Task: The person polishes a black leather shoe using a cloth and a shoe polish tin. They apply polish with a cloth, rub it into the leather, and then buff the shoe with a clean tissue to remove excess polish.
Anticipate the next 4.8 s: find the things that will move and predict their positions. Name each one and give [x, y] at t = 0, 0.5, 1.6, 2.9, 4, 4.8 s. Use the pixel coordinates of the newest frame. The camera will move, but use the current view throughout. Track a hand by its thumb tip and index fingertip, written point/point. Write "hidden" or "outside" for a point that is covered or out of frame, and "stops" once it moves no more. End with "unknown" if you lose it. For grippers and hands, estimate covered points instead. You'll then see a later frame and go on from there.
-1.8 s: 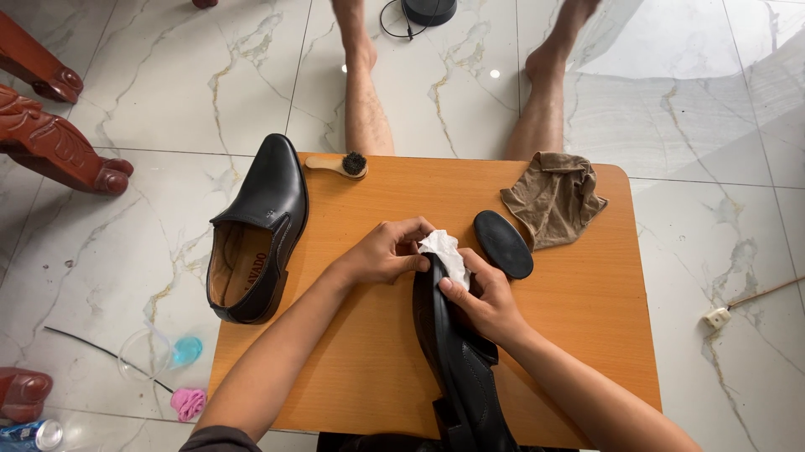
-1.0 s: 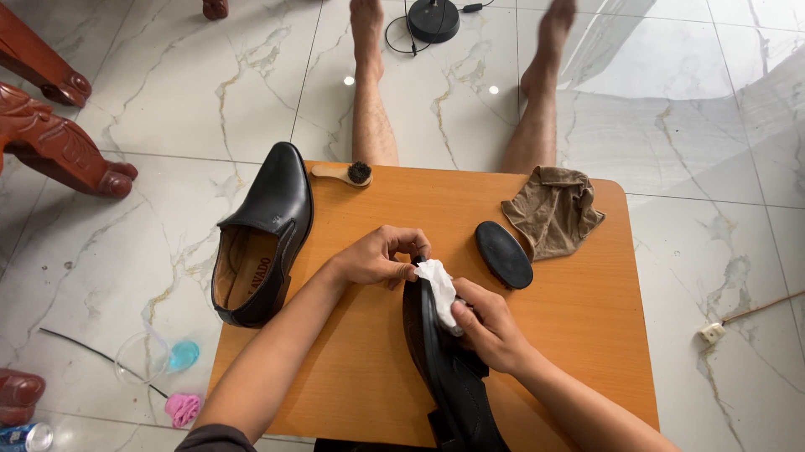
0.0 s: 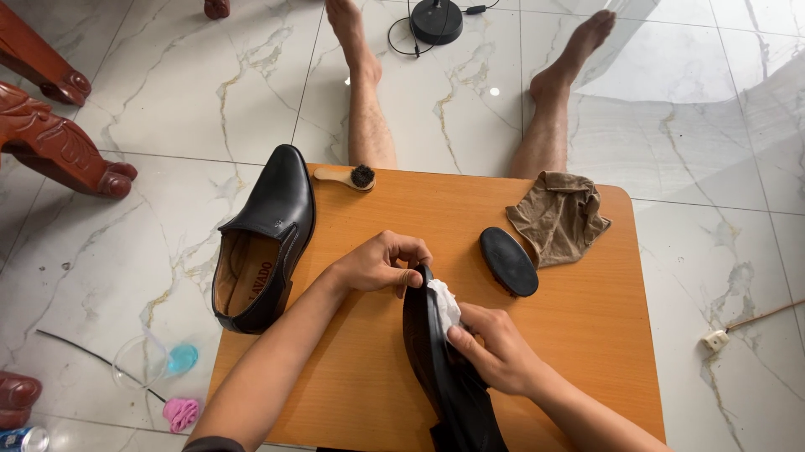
black leather loafer: [448, 374] [447, 377] [451, 378] [445, 371] [437, 350] [439, 346]
white tissue: [444, 306] [448, 347] [452, 349] [465, 330] [454, 307] [455, 299]
left hand: [421, 288]/[424, 274] [416, 284]/[419, 270] [420, 273]/[426, 257] [421, 277]/[437, 262] [416, 252]/[417, 262] [422, 263]/[430, 241]
right hand: [448, 329]/[456, 341] [449, 345]/[458, 347] [448, 351]/[463, 349] [464, 323]/[489, 345] [453, 298]/[480, 316] [456, 290]/[474, 305]

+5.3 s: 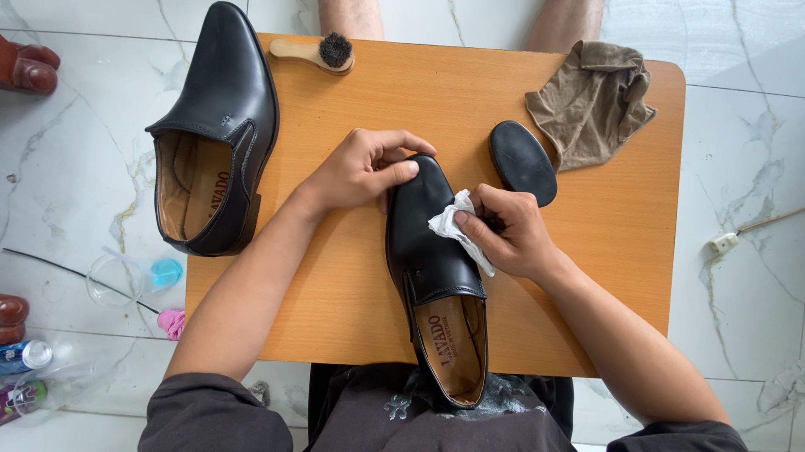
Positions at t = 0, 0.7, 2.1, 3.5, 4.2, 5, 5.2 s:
black leather loafer: [436, 276] [438, 290] [439, 290] [429, 295] [429, 294] [423, 294] [427, 280]
white tissue: [455, 225] [455, 227] [445, 224] [428, 197] [429, 198] [435, 198] [442, 177]
left hand: [413, 165]/[430, 154] [419, 175]/[427, 176] [416, 171]/[413, 188] [401, 182]/[405, 190] [396, 184]/[395, 193] [406, 196]/[394, 193] [409, 171]/[406, 170]
right hand: [455, 215]/[477, 229] [456, 216]/[476, 232] [437, 211]/[465, 223] [417, 178]/[420, 194] [411, 182]/[421, 198] [417, 175]/[419, 197] [439, 150]/[421, 171]

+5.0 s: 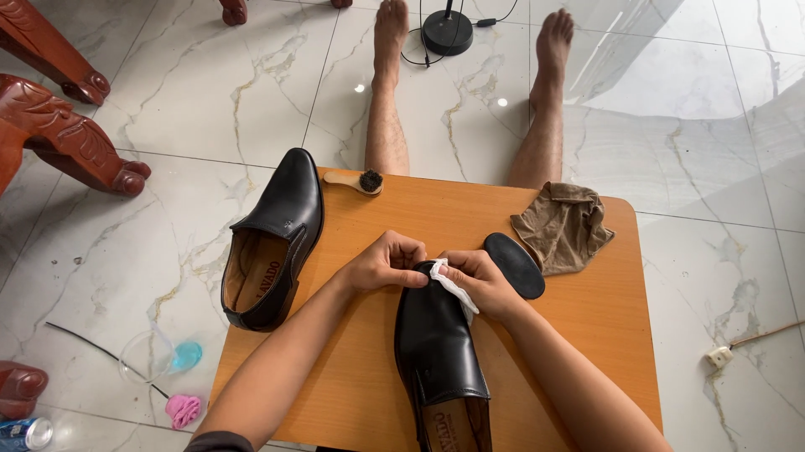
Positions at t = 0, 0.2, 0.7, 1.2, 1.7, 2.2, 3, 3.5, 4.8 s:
black leather loafer: [441, 367] [444, 354] [409, 310] [438, 336] [444, 324] [415, 339] [416, 312] [421, 306] [423, 295]
white tissue: [452, 284] [457, 268] [438, 277] [455, 247] [498, 226] [440, 243] [438, 239] [421, 268] [428, 245]
left hand: [428, 281]/[419, 278] [432, 262]/[428, 261] [369, 206]/[391, 206] [460, 276]/[428, 197] [423, 364]/[471, 250] [431, 289]/[447, 239] [419, 273]/[418, 203] [417, 261]/[409, 193] [412, 263]/[416, 201]
right hand: [438, 265]/[439, 282] [455, 247]/[440, 262] [436, 260]/[419, 282] [450, 253]/[443, 204] [514, 212]/[499, 185] [430, 273]/[435, 211] [436, 279]/[433, 211] [429, 314]/[420, 232] [439, 294]/[423, 218]

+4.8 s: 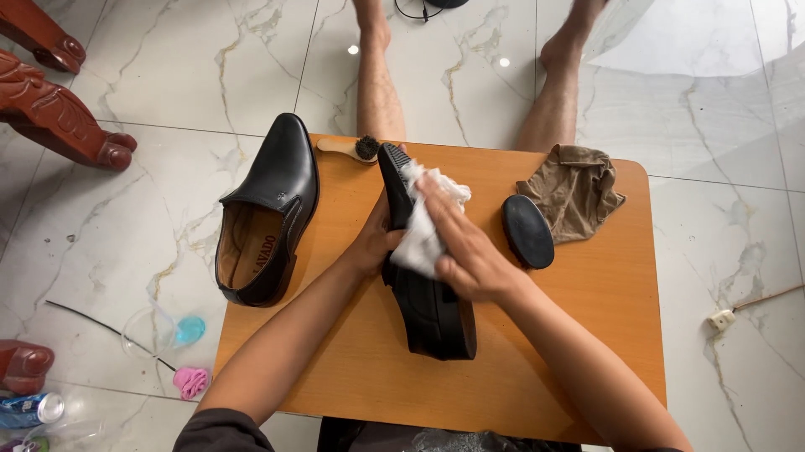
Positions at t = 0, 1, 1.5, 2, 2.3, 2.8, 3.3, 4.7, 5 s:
black leather loafer: [424, 270] [437, 289] [438, 287] [436, 287] [437, 285] [437, 282] [437, 279] [442, 276] [441, 272]
white tissue: [426, 218] [433, 222] [438, 222] [436, 227] [443, 232] [443, 226] [441, 223] [454, 220] [453, 209]
left hand: [411, 238]/[414, 173] [431, 258]/[430, 186] [435, 254]/[433, 182] [433, 242]/[430, 177] [431, 243]/[431, 177] [432, 246]/[431, 175] [433, 239]/[430, 175] [446, 247]/[435, 178] [447, 243]/[436, 175]
right hand: [439, 269]/[422, 189] [446, 249]/[429, 176] [447, 252]/[432, 181] [455, 250]/[448, 168] [466, 259]/[454, 165] [456, 215]/[436, 175] [450, 236]/[429, 170] [477, 204]/[440, 182] [503, 189]/[447, 168]

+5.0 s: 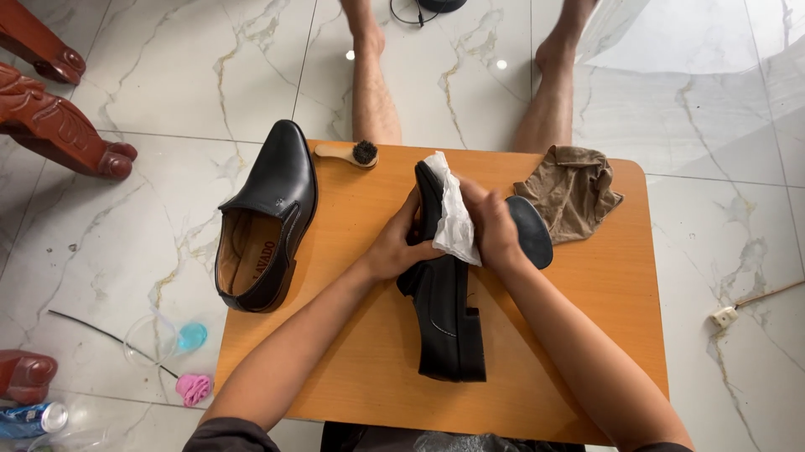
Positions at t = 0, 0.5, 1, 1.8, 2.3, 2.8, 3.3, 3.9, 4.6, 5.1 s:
black leather loafer: [441, 276] [430, 270] [416, 266] [396, 278] [403, 258] [405, 259] [397, 276] [396, 229] [397, 204] [401, 198]
white tissue: [453, 213] [477, 185] [404, 218] [398, 243] [413, 229] [397, 261] [423, 210] [398, 295] [390, 287] [397, 242]
left hand: [447, 247]/[435, 180] [424, 248]/[430, 182] [397, 205]/[407, 171] [382, 187]/[391, 187] [366, 186]/[396, 194] [372, 172]/[403, 189] [392, 193]/[415, 201] [382, 199]/[393, 160] [387, 158]/[402, 135] [393, 152]/[407, 125]
right hand: [502, 193]/[447, 173] [523, 178]/[483, 166] [414, 265]/[395, 209] [397, 340]/[383, 234] [408, 307]/[395, 216] [395, 369]/[372, 247] [406, 284]/[404, 198] [350, 389]/[360, 304] [380, 347]/[369, 291] [348, 306]/[363, 229]

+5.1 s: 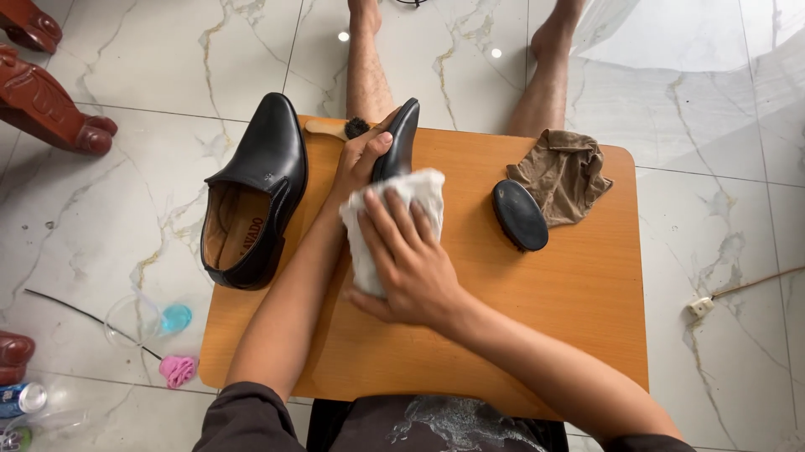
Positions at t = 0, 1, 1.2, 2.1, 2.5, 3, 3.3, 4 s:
black leather loafer: [395, 182] [408, 224] [405, 230] [417, 234] [454, 255] [419, 230] [393, 206] [398, 205]
white tissue: [392, 226] [421, 204] [403, 181] [410, 198] [459, 139] [534, 125] [527, 130] [575, 158]
left hand: [387, 135]/[402, 108] [408, 160]/[385, 122] [382, 146]/[398, 133] [378, 158]/[392, 118] [446, 220]/[463, 147] [397, 172]/[431, 135] [359, 151]/[394, 120] [368, 149]/[396, 122]
right hand: [342, 290]/[358, 212] [393, 160]/[406, 204] [373, 181]/[417, 218] [390, 163]/[395, 171] [496, 99]/[455, 113] [584, 79]/[547, 54] [568, 80]/[550, 71] [558, 98]/[565, 119]

